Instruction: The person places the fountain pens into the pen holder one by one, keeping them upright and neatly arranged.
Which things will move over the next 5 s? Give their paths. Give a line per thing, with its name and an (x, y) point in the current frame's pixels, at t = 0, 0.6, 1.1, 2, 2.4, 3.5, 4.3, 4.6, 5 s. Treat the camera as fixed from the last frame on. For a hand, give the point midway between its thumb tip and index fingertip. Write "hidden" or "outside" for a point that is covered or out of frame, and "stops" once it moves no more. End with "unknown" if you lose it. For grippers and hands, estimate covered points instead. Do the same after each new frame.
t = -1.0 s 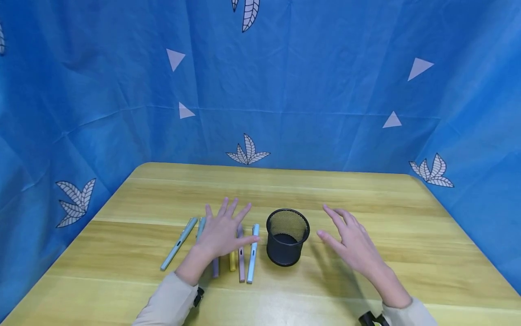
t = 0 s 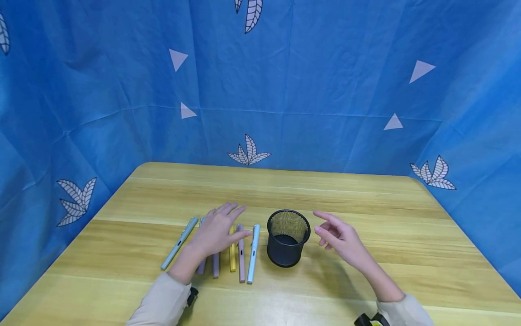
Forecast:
left hand: (250, 219) (244, 218) (239, 219) (229, 218) (219, 215) (199, 222) (191, 222) stops
right hand: (316, 219) (309, 220) (303, 221) stops

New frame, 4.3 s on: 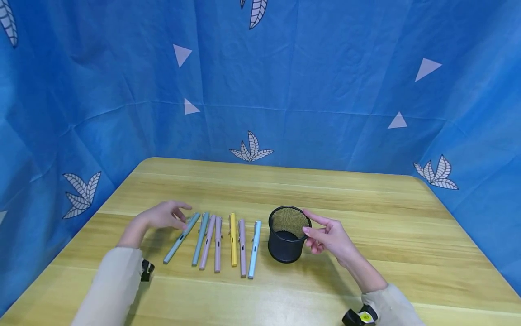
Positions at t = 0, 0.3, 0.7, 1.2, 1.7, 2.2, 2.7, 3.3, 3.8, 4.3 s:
teal green fountain pen: (182, 238) (182, 238) (182, 238) (182, 238) (182, 237) (183, 235) (183, 231) (188, 223) (196, 217) (210, 213)
left hand: (194, 217) (192, 216) (195, 217) (197, 220) (199, 221) (200, 220) (199, 215) (199, 205) (208, 199) (223, 196)

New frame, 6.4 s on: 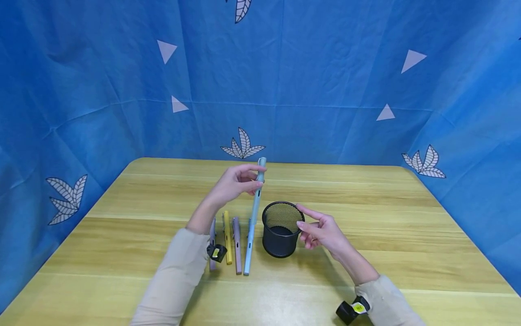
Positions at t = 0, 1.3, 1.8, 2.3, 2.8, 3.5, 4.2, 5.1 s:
teal green fountain pen: (258, 190) (280, 198) (282, 203) (284, 209) (284, 211) (284, 220) (284, 222) (283, 224)
left hand: (266, 176) (284, 180) (286, 185) (287, 185) (288, 188) (290, 194) stops

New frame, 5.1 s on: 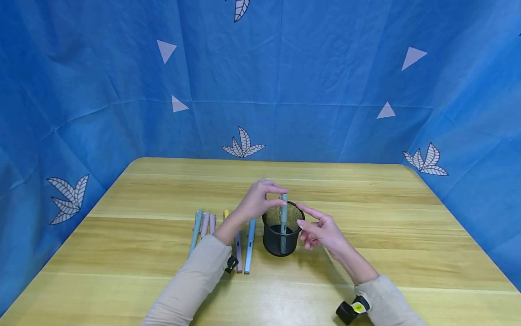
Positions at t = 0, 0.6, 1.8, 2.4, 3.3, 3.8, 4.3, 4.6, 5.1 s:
left hand: (289, 197) (288, 196) (282, 195) (276, 197) (267, 198) (262, 198) (255, 198) (251, 198) (243, 198)

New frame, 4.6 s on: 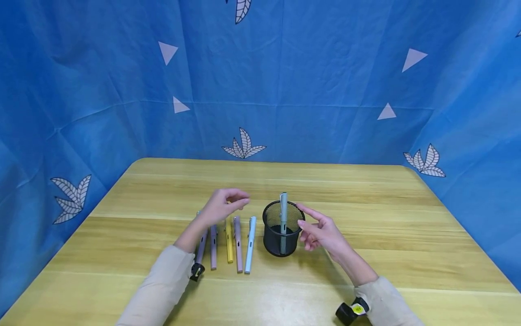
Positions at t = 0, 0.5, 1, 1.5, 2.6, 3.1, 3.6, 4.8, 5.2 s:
left hand: (251, 199) (243, 198) (235, 199) (227, 203) (210, 210) (204, 216) (200, 215) (204, 219) (204, 220)

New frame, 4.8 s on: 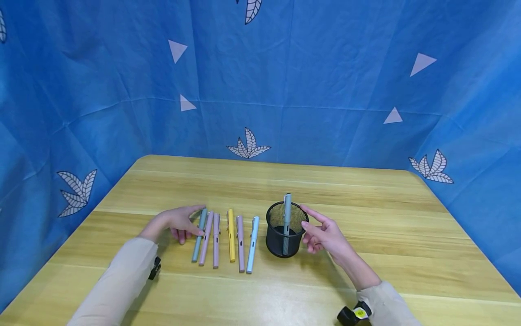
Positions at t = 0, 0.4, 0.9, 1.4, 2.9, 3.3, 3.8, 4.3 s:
teal green fountain pen: (199, 235) (198, 236) (192, 236) (193, 231) (208, 217) (212, 215) (218, 211) (224, 208)
left hand: (207, 218) (207, 218) (206, 219) (206, 214) (222, 199) (226, 198) (231, 192) (235, 189)

